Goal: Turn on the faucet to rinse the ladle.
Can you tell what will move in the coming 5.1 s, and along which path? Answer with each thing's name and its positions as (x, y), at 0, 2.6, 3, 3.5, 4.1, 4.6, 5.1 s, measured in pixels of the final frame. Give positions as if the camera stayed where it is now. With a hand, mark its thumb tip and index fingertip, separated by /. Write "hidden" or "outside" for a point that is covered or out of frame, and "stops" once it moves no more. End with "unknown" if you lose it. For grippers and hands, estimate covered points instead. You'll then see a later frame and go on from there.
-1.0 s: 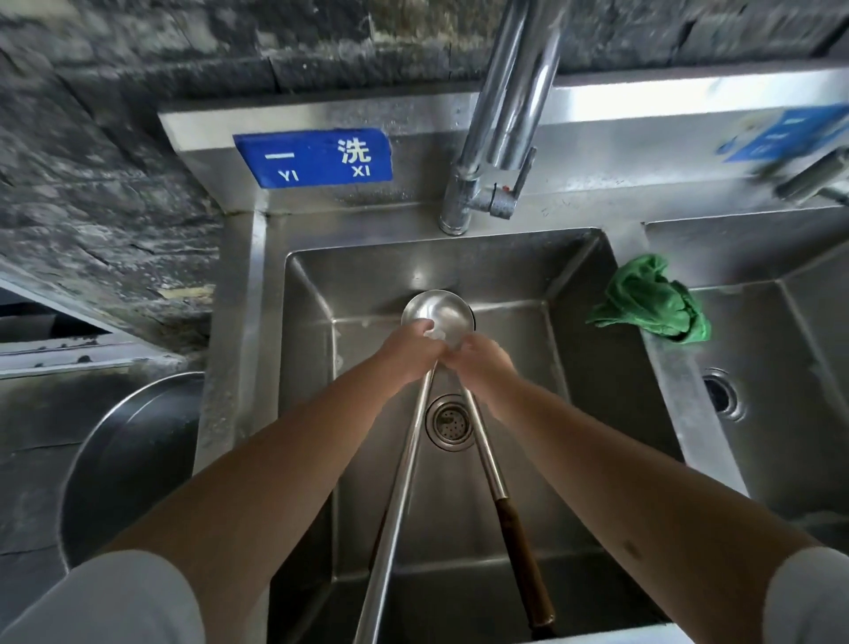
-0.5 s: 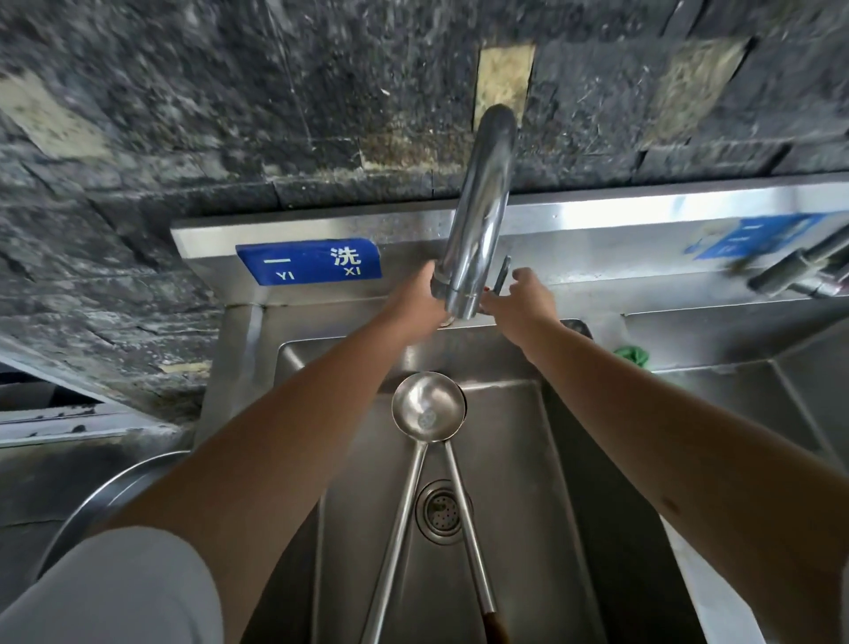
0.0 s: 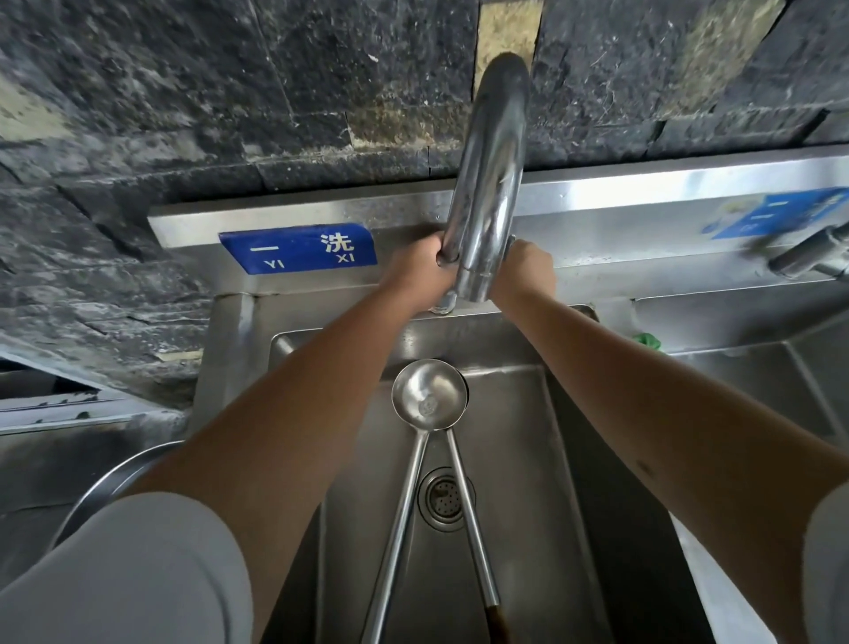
all-steel long ladle: (406, 498) (375, 583) (439, 640) (452, 595) (630, 584) (608, 553) (649, 589)
left hand: (471, 261)/(460, 264) (386, 542)/(390, 548) (394, 534)/(395, 535) (350, 511)/(351, 507) (395, 535)/(413, 525) (384, 558)/(394, 541) (386, 537)/(397, 520)
right hand: (509, 268)/(505, 261) (382, 509)/(379, 508) (411, 538)/(404, 562) (469, 591)/(489, 630) (451, 543)/(407, 485) (446, 564)/(401, 516) (465, 528)/(416, 518)

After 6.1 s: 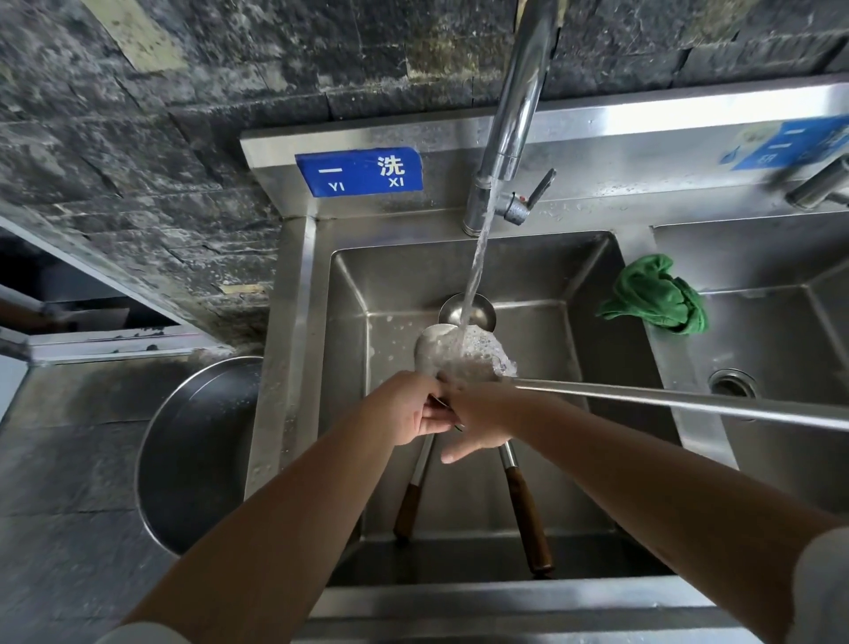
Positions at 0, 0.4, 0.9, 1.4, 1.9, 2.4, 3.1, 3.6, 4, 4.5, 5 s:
all-steel long ladle: (624, 394) (629, 355) (624, 394) (633, 408) (553, 454) (526, 453) (547, 461) (577, 468) (596, 452) (596, 430) (581, 392)
left hand: (441, 399)/(454, 399) (441, 399)/(452, 401) (433, 398)/(443, 398) (434, 331)/(435, 377) (457, 323)/(467, 325) (432, 318)/(446, 322) (506, 360)/(532, 388) (564, 370)/(570, 371) (555, 354)/(596, 389) (565, 353)/(598, 374) (493, 367)/(505, 384)
right hand: (444, 459)/(434, 391) (453, 432)/(435, 398) (444, 441)/(429, 379) (431, 386)/(457, 400) (484, 311)/(455, 374) (445, 313)/(426, 356) (486, 320)/(470, 345) (575, 438)/(561, 448) (587, 412)/(579, 414) (610, 365)/(570, 392) (528, 391)/(532, 372)

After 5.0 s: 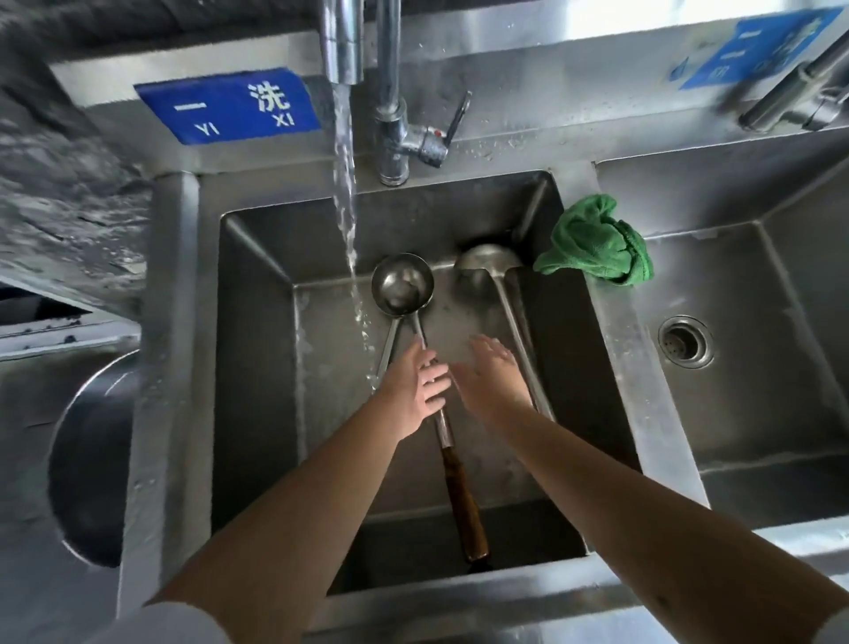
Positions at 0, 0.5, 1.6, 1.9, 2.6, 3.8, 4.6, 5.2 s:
ladle with light wooden handle: (387, 352) (359, 379) (355, 405) (324, 412) (303, 453) (474, 382) (575, 367) (596, 322)
left hand: (420, 338)/(439, 355) (359, 379)/(373, 391) (372, 373)/(373, 372) (341, 376)/(342, 378) (308, 389)/(322, 391) (359, 325)/(363, 316) (350, 354)/(355, 329) (362, 337)/(375, 302)
right hand: (457, 363)/(464, 340) (363, 391)/(365, 399) (366, 365)/(363, 398) (412, 431)/(419, 419) (295, 379)/(294, 392) (407, 338)/(423, 370) (410, 336)/(429, 337) (410, 356)/(422, 314)

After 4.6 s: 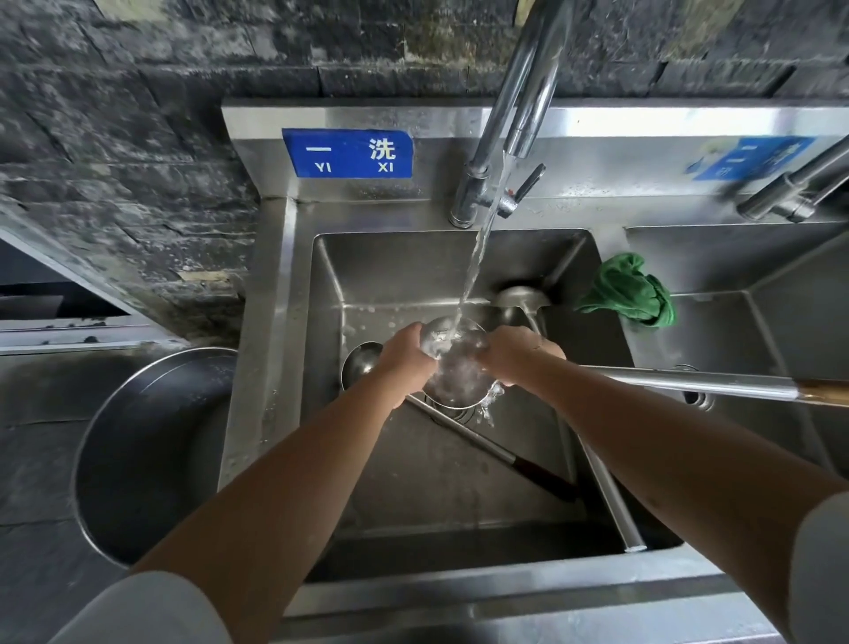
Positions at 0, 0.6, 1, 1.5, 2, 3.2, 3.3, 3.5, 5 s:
ladle with light wooden handle: (637, 377) (660, 340) (685, 354) (460, 321) (570, 422) (594, 397) (593, 399) (593, 408) (550, 358)
ladle with dark wooden handle: (462, 429) (462, 429) (462, 429) (462, 429) (462, 429) (462, 429) (462, 429) (462, 429) (434, 397)
left hand: (428, 361)/(431, 341) (444, 346)/(456, 318) (423, 290)/(456, 305) (414, 296)/(435, 312) (482, 334)/(472, 343) (569, 360)/(572, 361) (565, 358)/(575, 355) (568, 366)/(577, 368) (418, 398)/(419, 398)
right hand: (480, 350)/(491, 354) (487, 365)/(492, 333) (474, 369)/(507, 369) (448, 320)/(477, 351) (481, 320)/(473, 339) (574, 375)/(573, 391) (571, 373)/(573, 390) (570, 381)/(578, 388) (436, 407)/(441, 413)

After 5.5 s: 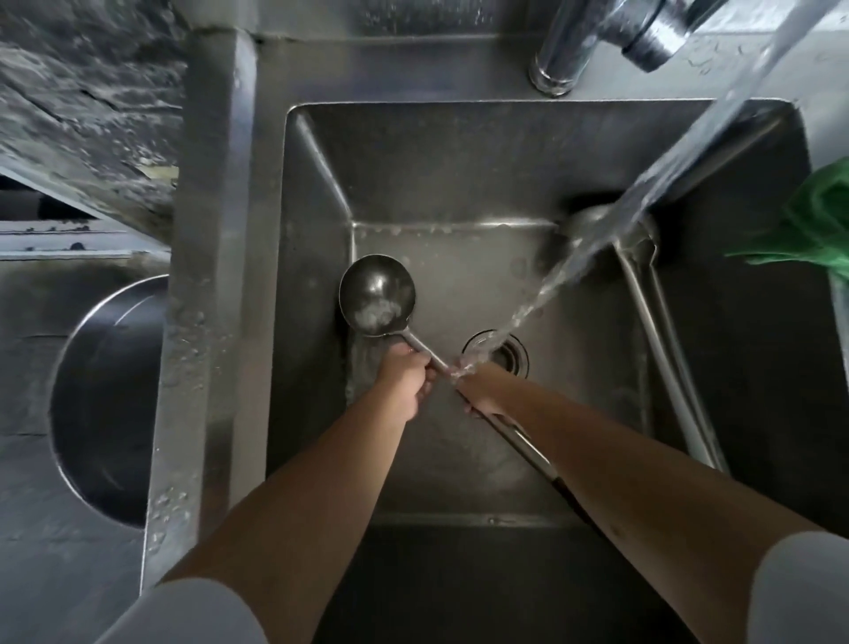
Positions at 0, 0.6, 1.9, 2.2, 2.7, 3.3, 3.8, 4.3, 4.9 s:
ladle with dark wooden handle: (504, 428) (552, 506) outside outside (678, 472) (558, 371) (733, 615) (639, 585) (784, 505)
left hand: (425, 359)/(435, 356) (487, 386)/(489, 385) (490, 346)/(473, 365) (479, 404)/(490, 431) (538, 312)/(533, 303) (522, 291)/(519, 270) (454, 295)/(508, 335) (644, 396)/(668, 412) (733, 369)/(755, 382)
right hand: (458, 378)/(455, 381) (481, 401)/(476, 427) (569, 451)/(569, 420) (526, 517)/(564, 467) (568, 333)/(566, 417) (542, 276)/(531, 347) (506, 315)/(503, 343) (624, 312)/(604, 334) (748, 409)/(720, 425)

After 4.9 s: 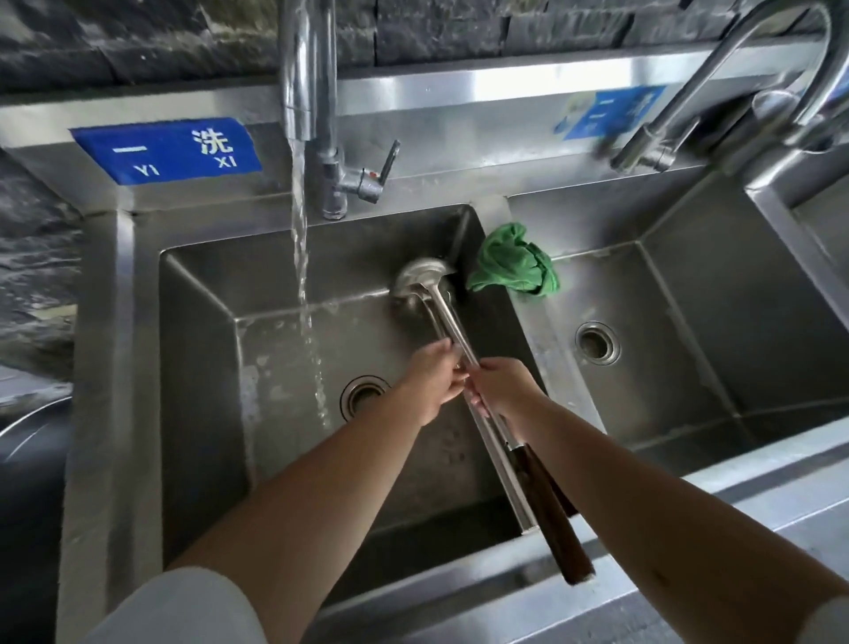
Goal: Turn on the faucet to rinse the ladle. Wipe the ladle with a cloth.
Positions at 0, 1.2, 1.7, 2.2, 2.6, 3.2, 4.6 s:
all-steel long ladle: (480, 422) (480, 422) (480, 422) (480, 422) (480, 422) (480, 422) (464, 415)
ladle with dark wooden handle: (497, 418) (488, 374) (488, 374) (488, 374) (488, 374) (488, 374) (484, 412)
left hand: (460, 350)/(471, 355) (421, 307)/(416, 304) (349, 188)/(347, 185) (349, 183)/(348, 158) (376, 227)/(360, 205) (443, 312)/(438, 326) (481, 363)/(464, 368)
right hand: (471, 370)/(462, 385) (430, 324)/(441, 297) (358, 204)/(381, 179) (373, 211)/(379, 146) (401, 236)/(381, 185) (467, 326)/(486, 316) (453, 366)/(470, 385)

